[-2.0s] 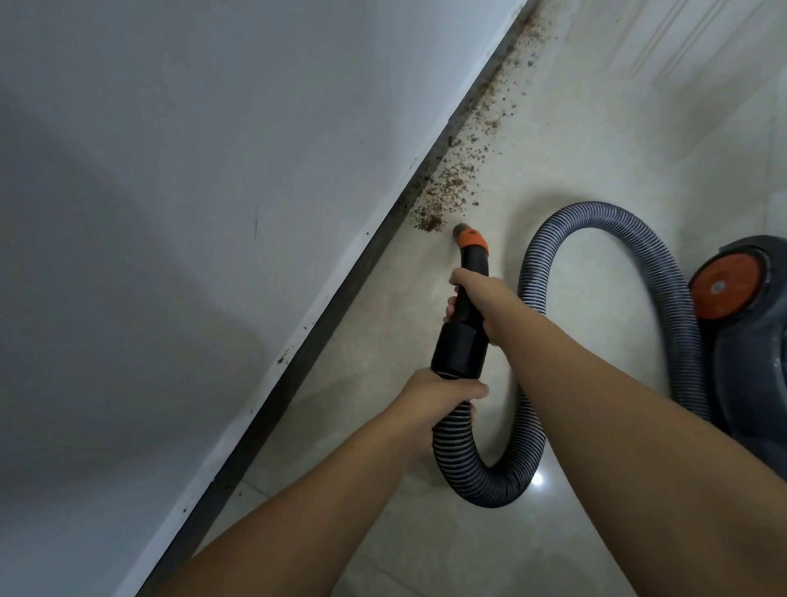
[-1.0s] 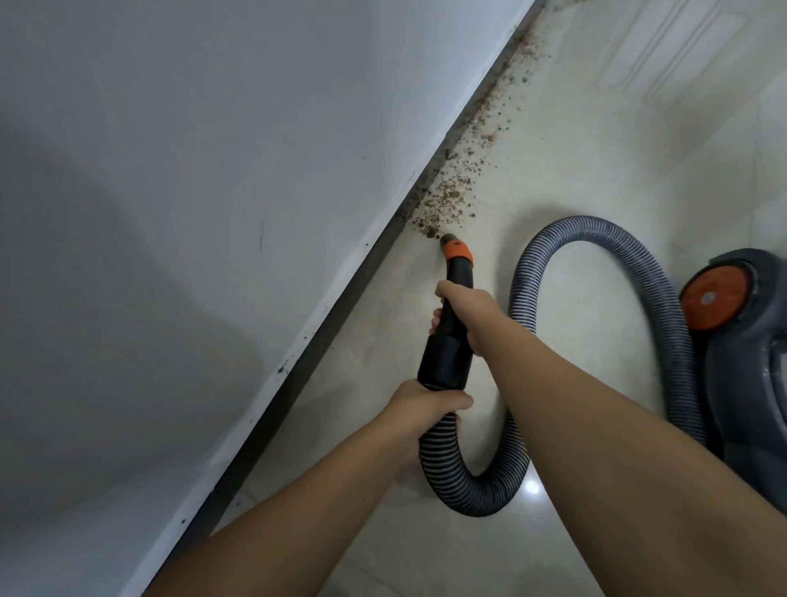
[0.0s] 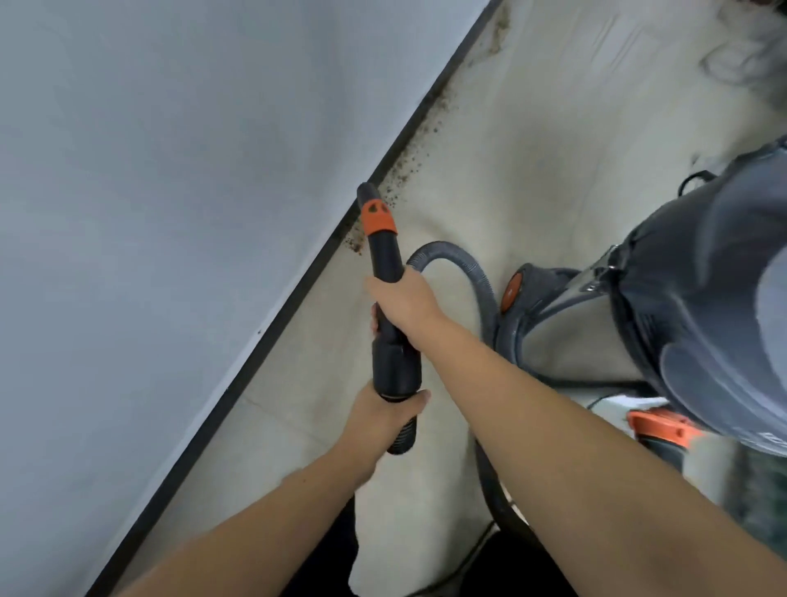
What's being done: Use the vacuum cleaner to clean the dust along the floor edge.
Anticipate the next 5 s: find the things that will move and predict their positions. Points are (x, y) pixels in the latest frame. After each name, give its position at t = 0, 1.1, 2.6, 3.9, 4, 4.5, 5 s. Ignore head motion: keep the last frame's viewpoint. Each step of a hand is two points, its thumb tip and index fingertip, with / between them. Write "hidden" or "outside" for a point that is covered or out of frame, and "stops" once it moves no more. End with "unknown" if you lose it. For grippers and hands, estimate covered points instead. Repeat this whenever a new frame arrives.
vacuum hose with black and orange nozzle handle: (395, 351) outside outside (527, 131) (514, 159) (479, 195) (469, 208)
left hand: (429, 396)/(417, 391) outside outside (556, 113)/(547, 130) (538, 145)/(530, 160) (501, 188)/(494, 196) (490, 197)/(485, 207)
right hand: (371, 288)/(379, 287) outside outside (498, 143)/(496, 141) (487, 170)/(486, 168) (455, 202)/(454, 199) (445, 218)/(442, 218)

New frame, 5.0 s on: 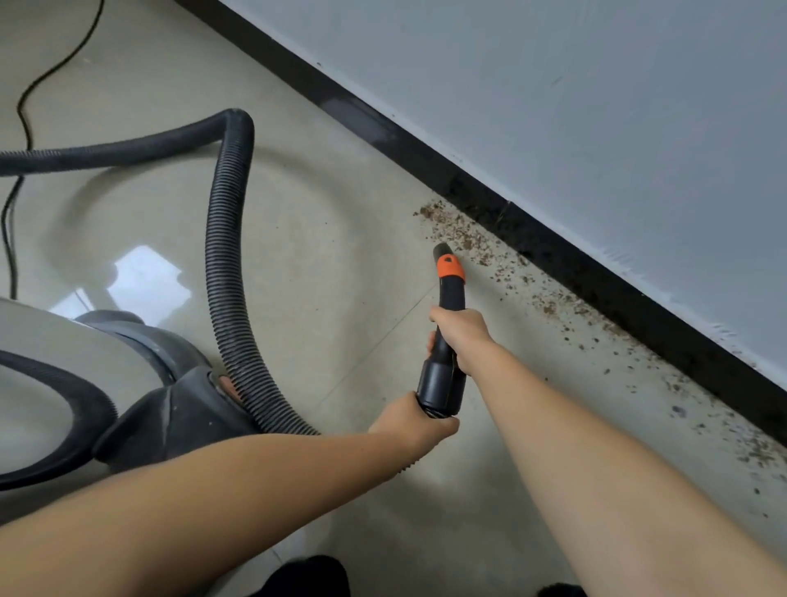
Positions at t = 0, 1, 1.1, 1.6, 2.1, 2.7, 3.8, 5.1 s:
vacuum hose with black and orange nozzle handle: (443, 377) (468, 377) (463, 367) (419, 333) (405, 312) (474, 348) (452, 308) (463, 423)
left hand: (454, 424)/(441, 415) (467, 428)/(453, 407) (464, 417)/(449, 399) (425, 372)/(411, 362) (405, 348)/(393, 338) (470, 392)/(455, 377) (465, 344)/(450, 341) (448, 478)/(441, 464)
right hand: (429, 320)/(434, 320) (465, 325)/(473, 327) (459, 316)/(468, 318) (414, 283)/(420, 285) (405, 264)/(412, 266) (472, 300)/(481, 303) (430, 263)/(439, 264) (482, 367)/(486, 375)

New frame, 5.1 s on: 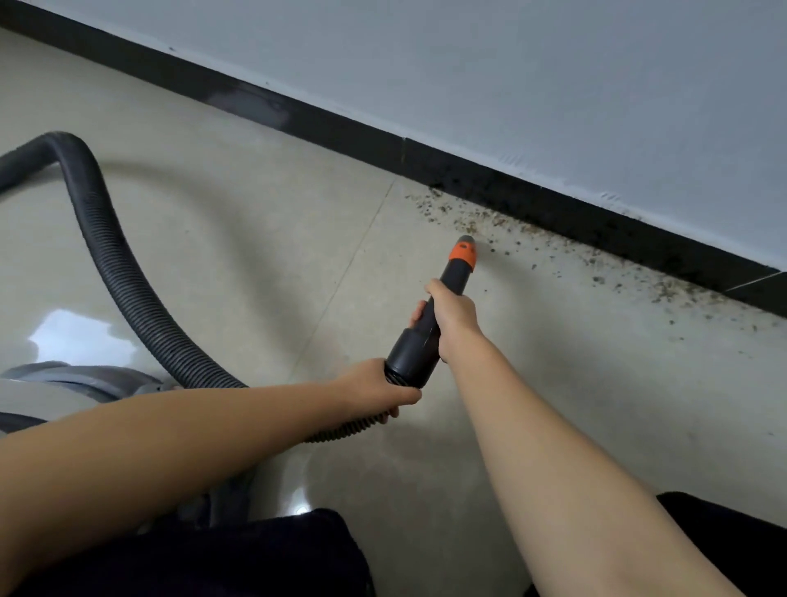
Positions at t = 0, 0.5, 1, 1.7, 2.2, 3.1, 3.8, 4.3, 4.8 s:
vacuum hose with black and orange nozzle handle: (418, 346) (421, 324) (465, 322) (401, 291) (458, 306) (521, 340) (558, 387) (517, 390) (501, 426)
left hand: (418, 396)/(409, 387) (430, 371)/(417, 363) (466, 366)/(455, 357) (411, 328)/(398, 323) (460, 347)/(448, 340) (534, 385)/(525, 381) (565, 445)/(550, 433) (533, 448)/(522, 437) (531, 489)/(517, 481)
right hand: (422, 293)/(427, 299) (407, 274)/(415, 277) (462, 272)/(472, 277) (387, 241)/(395, 244) (455, 258)/(462, 260) (507, 285)/(514, 289) (546, 328)/(555, 334) (497, 330)/(507, 335) (461, 366)/(471, 366)

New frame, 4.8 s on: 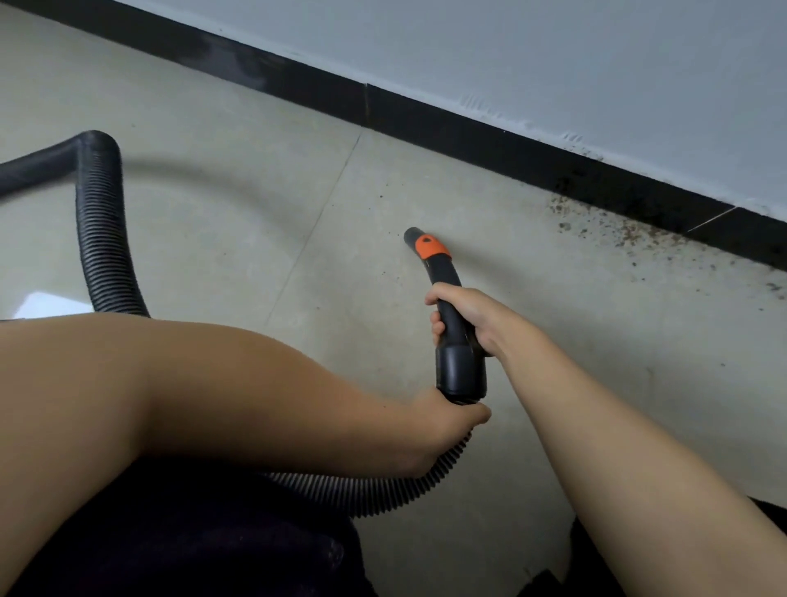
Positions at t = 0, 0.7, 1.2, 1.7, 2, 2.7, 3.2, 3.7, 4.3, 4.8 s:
vacuum hose with black and orange nozzle handle: (460, 357) (450, 302) (556, 366) (594, 347) (599, 359) (627, 355) (573, 334) (617, 332) (631, 331) (570, 312)
left hand: (487, 411)/(474, 405) (468, 347)/(457, 342) (568, 420)/(561, 405) (612, 400)/(591, 388) (617, 411)/(604, 400) (641, 404)/(627, 392) (592, 379)/(579, 371) (632, 378)/(621, 367) (642, 379)/(624, 365) (586, 353)/(572, 343)
right hand: (423, 305)/(432, 304) (423, 252)/(431, 251) (547, 305)/(554, 307) (580, 285)/(591, 294) (583, 297)/(590, 305) (619, 292)/(626, 298) (558, 273)/(563, 275) (606, 274)/(614, 278) (621, 274)/(629, 278) (556, 253)/(562, 254)

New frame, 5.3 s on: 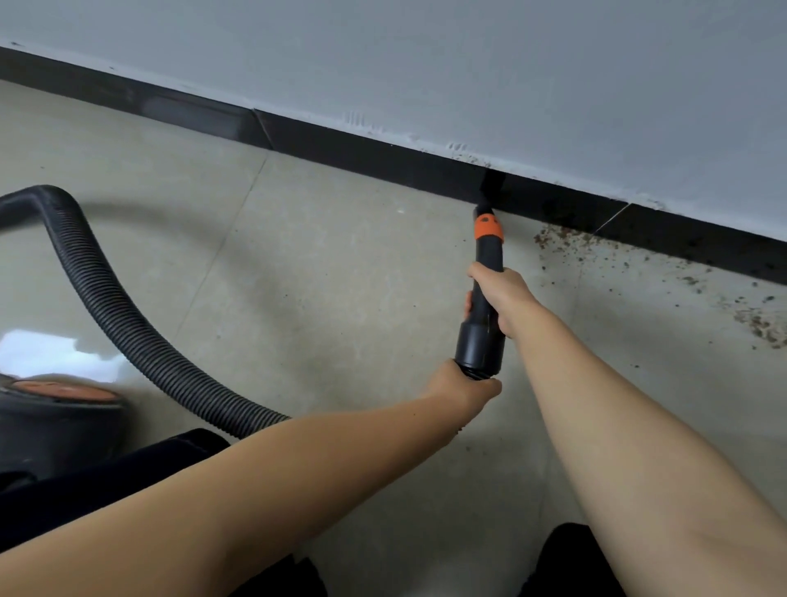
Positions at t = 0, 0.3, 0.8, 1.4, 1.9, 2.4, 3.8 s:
vacuum hose with black and orange nozzle handle: (481, 337) (469, 380) (461, 347) (553, 442) (556, 430) (605, 443) (627, 413)
left hand: (495, 383)/(482, 371) (489, 431)/(480, 419) (469, 397)/(457, 383) (552, 504)/(544, 487) (575, 492)/(566, 482) (614, 505)/(599, 483) (641, 472)/(632, 461)
right hand: (463, 278)/(470, 280) (446, 315)/(453, 316) (456, 286)/(462, 290) (555, 368)/(562, 375) (533, 356)/(539, 359) (600, 372)/(607, 380) (614, 344)/(623, 349)

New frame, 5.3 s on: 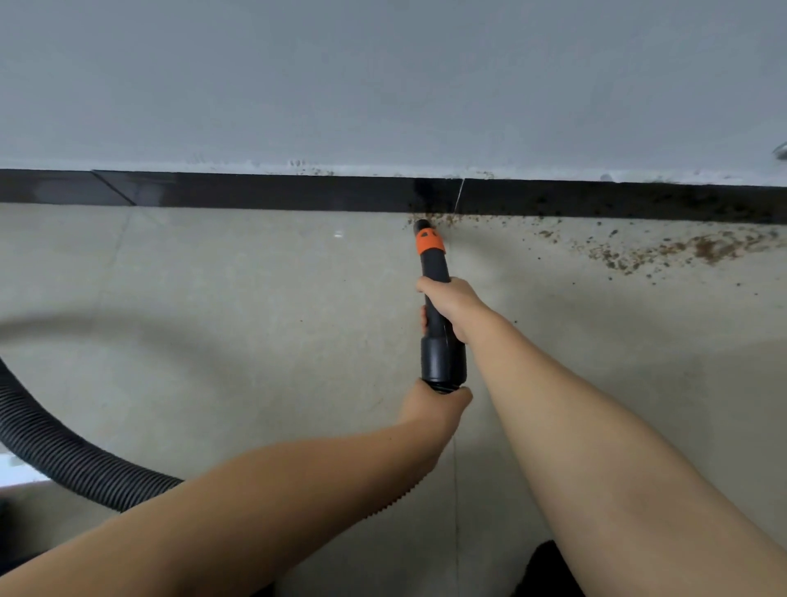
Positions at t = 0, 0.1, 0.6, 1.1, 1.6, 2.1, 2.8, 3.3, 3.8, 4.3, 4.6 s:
vacuum hose with black and orange nozzle handle: (443, 350) (463, 352) (496, 333) (458, 335) (435, 331) (429, 339) (493, 456) (528, 499) (562, 437) (623, 422) (658, 439)
left hand: (466, 390)/(459, 385) (483, 394)/(475, 388) (512, 379)/(501, 369) (478, 380)/(472, 375) (456, 376)/(450, 371) (453, 385)/(446, 381) (506, 529)/(496, 530) unknown
right hand: (418, 293)/(425, 293) (439, 293)/(446, 294) (475, 277)/(485, 279) (434, 280)/(443, 281) (407, 277)/(415, 278) (397, 286)/(405, 286) (477, 378)/(485, 382) (514, 412)/(519, 419) (540, 364)/(556, 364) (585, 369)/(585, 366) (622, 379)/(626, 378)

